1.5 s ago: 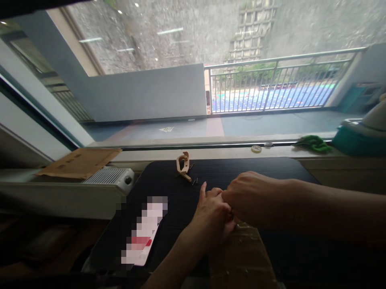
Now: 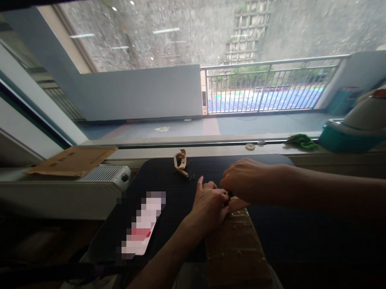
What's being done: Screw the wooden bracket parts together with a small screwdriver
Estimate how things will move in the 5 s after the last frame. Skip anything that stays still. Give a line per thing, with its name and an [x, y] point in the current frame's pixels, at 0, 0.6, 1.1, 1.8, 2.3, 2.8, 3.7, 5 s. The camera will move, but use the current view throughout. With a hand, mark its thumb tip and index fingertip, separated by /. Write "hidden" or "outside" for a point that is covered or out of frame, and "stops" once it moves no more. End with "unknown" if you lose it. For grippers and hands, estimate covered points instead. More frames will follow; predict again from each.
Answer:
right hand: [241, 193]/[241, 197] [237, 195]/[238, 197] [241, 193]/[241, 196] [241, 191]/[243, 196] [238, 192]/[242, 195] [234, 189]/[241, 194] [239, 194]/[242, 196] [239, 191]/[241, 193]

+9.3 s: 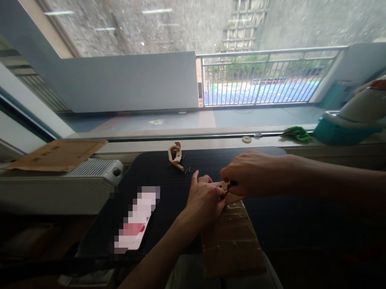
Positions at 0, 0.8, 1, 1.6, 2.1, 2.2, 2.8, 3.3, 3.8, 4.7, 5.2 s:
small black screwdriver: [231, 184] [228, 187] [224, 189] [226, 187] [228, 186] [225, 188] [228, 185] [231, 182] [227, 185] stops
right hand: [235, 187]/[240, 189] [235, 188]/[238, 190] [231, 188]/[233, 193] [233, 189]/[235, 195] [233, 188]/[236, 189] [234, 187]/[236, 191] [230, 187]/[235, 191] [231, 184]/[239, 184] [232, 184]/[239, 189] stops

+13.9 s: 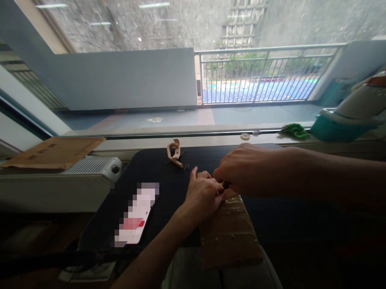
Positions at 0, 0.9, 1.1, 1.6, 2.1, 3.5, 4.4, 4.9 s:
wooden bracket with screw holes: [227, 192] [227, 191] [226, 188] [227, 191] [228, 190] [225, 185] [217, 183] [217, 183]
left hand: [225, 193]/[223, 198] [224, 194]/[222, 200] [223, 195]/[222, 200] [223, 193]/[222, 200] [223, 194]/[221, 199] [220, 199]/[220, 197] [223, 195]/[223, 198] [225, 194]/[222, 199]
right hand: [236, 184]/[238, 189] [232, 183]/[237, 188] [227, 178]/[239, 182] [231, 184]/[236, 188] [232, 183]/[237, 186] [240, 185]/[239, 194] [228, 188]/[232, 193] [226, 191]/[229, 195]

